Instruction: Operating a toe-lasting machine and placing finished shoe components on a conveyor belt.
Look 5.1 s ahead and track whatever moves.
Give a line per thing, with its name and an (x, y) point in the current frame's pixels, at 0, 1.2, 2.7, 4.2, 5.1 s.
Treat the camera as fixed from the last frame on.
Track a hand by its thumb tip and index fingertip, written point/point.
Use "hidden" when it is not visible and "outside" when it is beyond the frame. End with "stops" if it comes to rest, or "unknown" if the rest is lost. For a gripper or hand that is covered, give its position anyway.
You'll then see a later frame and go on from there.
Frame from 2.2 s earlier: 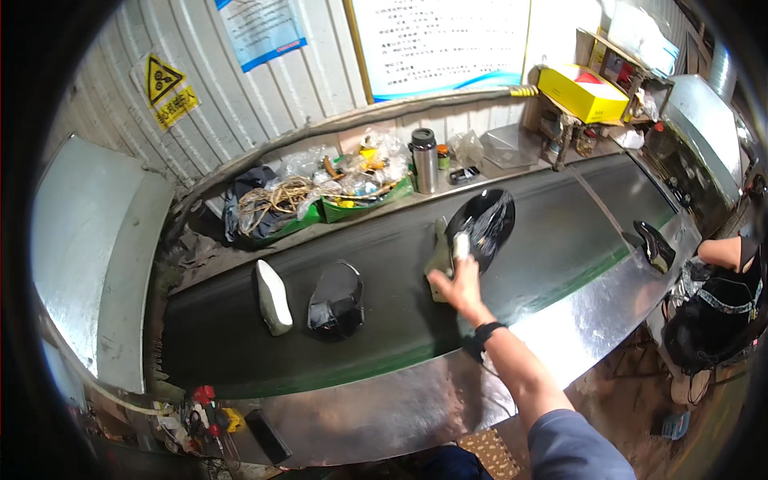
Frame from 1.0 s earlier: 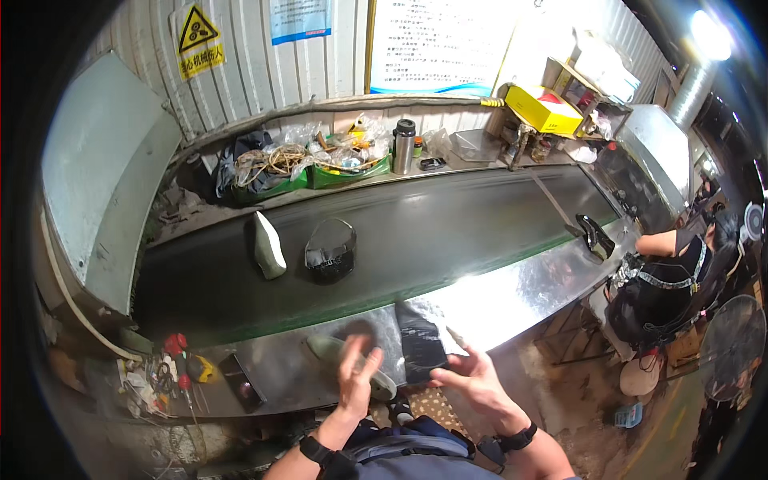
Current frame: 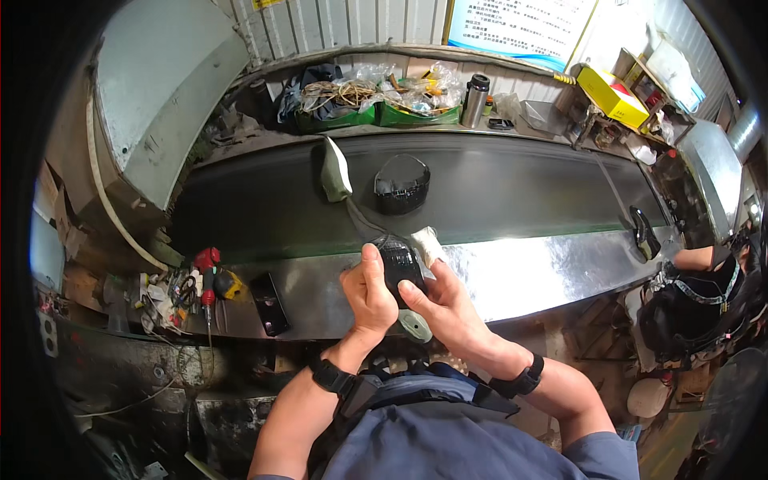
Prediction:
green shoe last: (409, 320) (420, 330) outside outside outside
glossy black shoe upper: (396, 264) (395, 308) outside outside outside
left hand: (359, 245)/(386, 272) (380, 274)/(355, 276) unknown
right hand: (404, 287)/(409, 275) (420, 352)/(424, 310) outside outside outside

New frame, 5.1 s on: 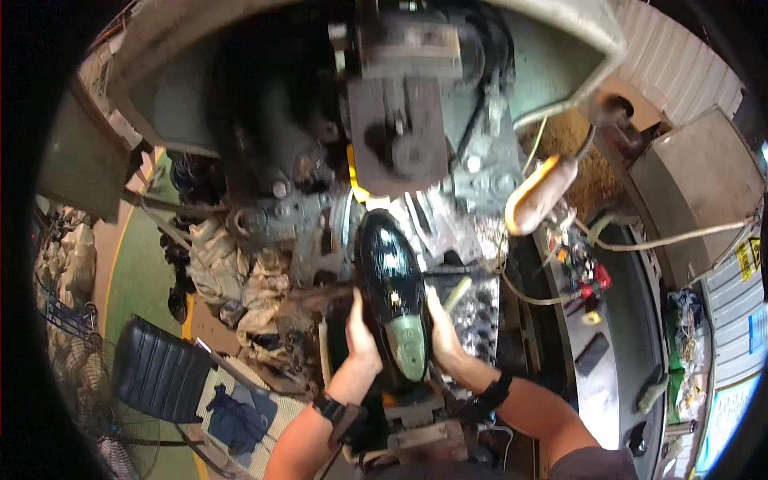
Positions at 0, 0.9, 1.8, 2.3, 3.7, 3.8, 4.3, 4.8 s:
green shoe last: (407, 342) (405, 342) (402, 331) (397, 318) (405, 337) (407, 338) (425, 343) (444, 319)
glossy black shoe upper: (389, 266) (389, 266) (390, 261) (396, 271) (396, 287) (397, 287) (417, 291) (444, 274)
left hand: (359, 291)/(389, 283) (359, 292)/(396, 282) (282, 349)/(269, 344) (424, 345)/(363, 302) (423, 342)/(365, 301) (422, 342)/(365, 302) (419, 344)/(366, 304) (426, 349)/(360, 314)
right hand: (432, 290)/(409, 282) (427, 301)/(409, 288) (518, 349)/(516, 347) (456, 347)/(465, 342) (455, 347)/(463, 350) (455, 346)/(463, 351) (452, 352)/(460, 355) (453, 370)/(452, 367)

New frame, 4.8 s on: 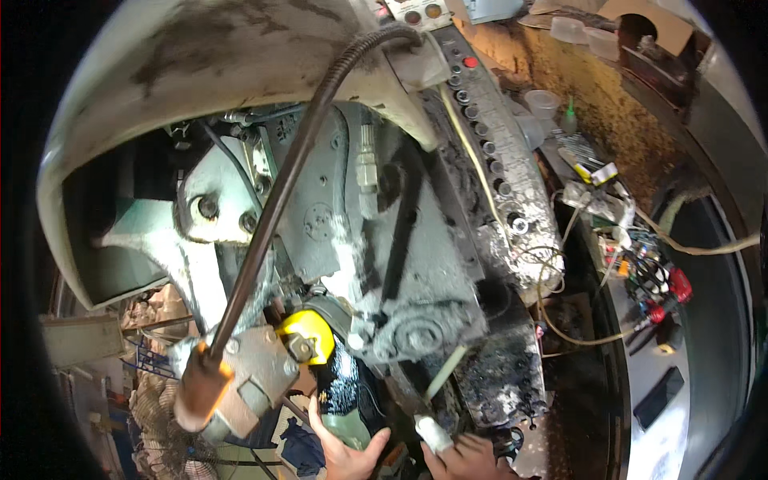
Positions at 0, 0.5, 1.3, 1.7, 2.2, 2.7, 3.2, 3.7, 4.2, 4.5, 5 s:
green shoe last: (346, 427) (351, 435) (375, 477) outside hidden hidden hidden hidden hidden hidden hidden
glossy black shoe upper: (342, 384) (344, 374) (318, 466) outside hidden hidden hidden hidden hidden hidden hidden
left hand: (387, 432)/(318, 395) (394, 438)/(327, 401) (308, 428)/(299, 391) outside unknown
right hand: (429, 450)/(429, 445) (436, 449)/(431, 439) outside/(431, 455) outside outside unknown

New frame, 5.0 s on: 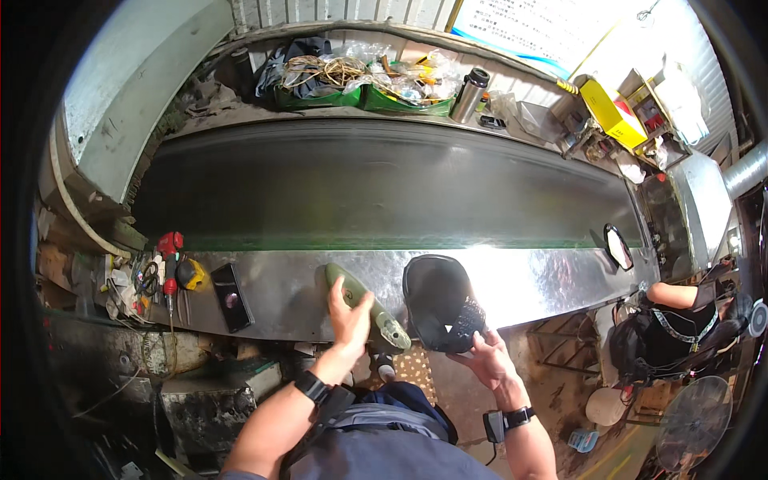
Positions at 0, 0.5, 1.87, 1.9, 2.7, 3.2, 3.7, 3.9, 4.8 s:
green shoe last: (367, 310) (400, 341) (315, 442) (306, 460) outside outside outside outside outside
glossy black shoe upper: (443, 305) (367, 311) (247, 426) (239, 446) outside outside outside outside outside
left hand: (370, 295)/(346, 281) (348, 270)/(346, 277) (201, 399)/(196, 400) (189, 418)/(185, 419) outside outside outside outside outside
right hand: (475, 334)/(471, 321) (400, 372)/(397, 360) (271, 401)/(266, 392) (257, 420)/(251, 410) outside outside outside/(167, 477) outside/(169, 474) outside

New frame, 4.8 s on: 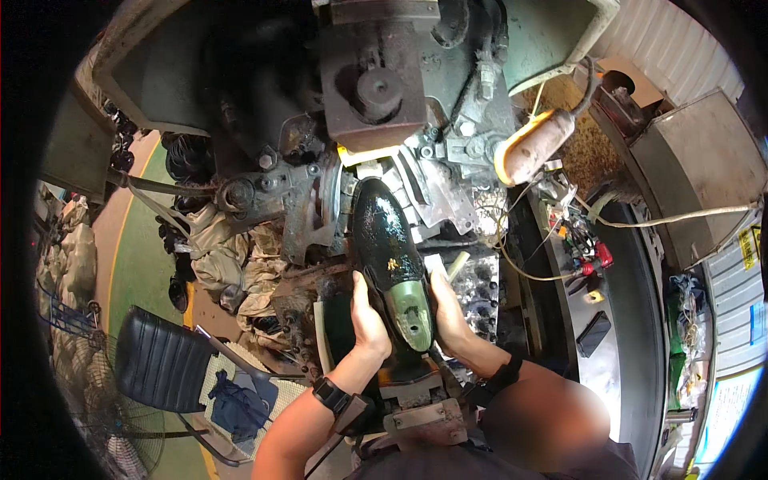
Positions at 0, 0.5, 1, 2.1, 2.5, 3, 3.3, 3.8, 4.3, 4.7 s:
green shoe last: (409, 313) (411, 314) (413, 315) (395, 309) (386, 305) (390, 316) (394, 314) (399, 307) (403, 302) (404, 299)
glossy black shoe upper: (384, 236) (385, 236) (386, 236) (380, 239) (388, 262) (387, 268) (392, 264) (395, 262) (394, 256) (396, 252)
left hand: (355, 271)/(384, 258) (360, 277)/(384, 263) (359, 280)/(379, 268) (386, 311)/(339, 273) (421, 302)/(366, 271) (417, 309)/(359, 283) (420, 309)/(361, 286) (420, 308)/(361, 285) (413, 304)/(362, 276) (416, 303)/(364, 267)
right hand: (435, 269)/(413, 269) (432, 269)/(412, 267) (433, 271)/(415, 271) (572, 374)/(588, 362) (567, 366)/(567, 367) (545, 313)/(544, 314) (537, 298)/(536, 298) (544, 300)/(543, 299) (567, 333)/(565, 331) (499, 344)/(504, 321)

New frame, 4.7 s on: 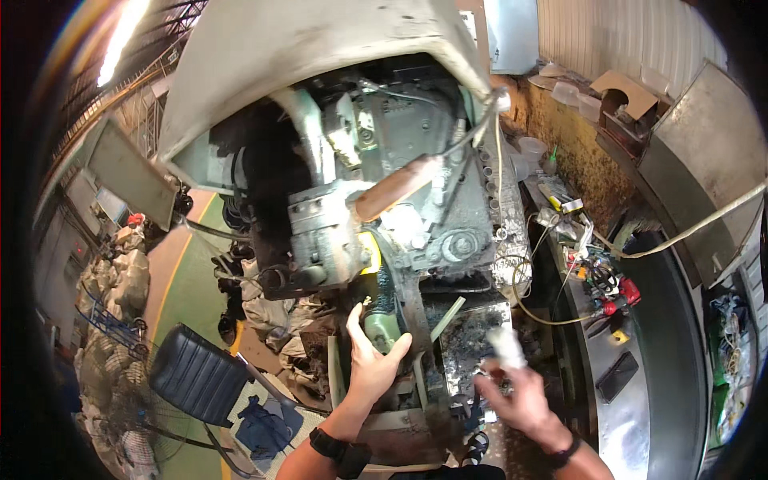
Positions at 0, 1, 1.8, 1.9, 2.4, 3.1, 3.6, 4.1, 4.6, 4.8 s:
green shoe last: (382, 330) (415, 332) (513, 471) (522, 476) outside outside hidden hidden hidden hidden
glossy black shoe upper: (380, 292) (405, 290) (513, 454) (522, 462) outside outside hidden hidden hidden hidden
left hand: (404, 338)/(360, 304) (367, 338)/(374, 333) outside/(536, 436) outside/(567, 444) outside/(671, 441) (595, 448)/(599, 429) (627, 399)/(628, 388) (631, 276)/(645, 254) (643, 255)/(642, 245) (638, 263)/(638, 252)
right hand: (480, 383)/(489, 361) (391, 354)/(415, 309) outside/(515, 471) outside/(534, 478) outside unknown

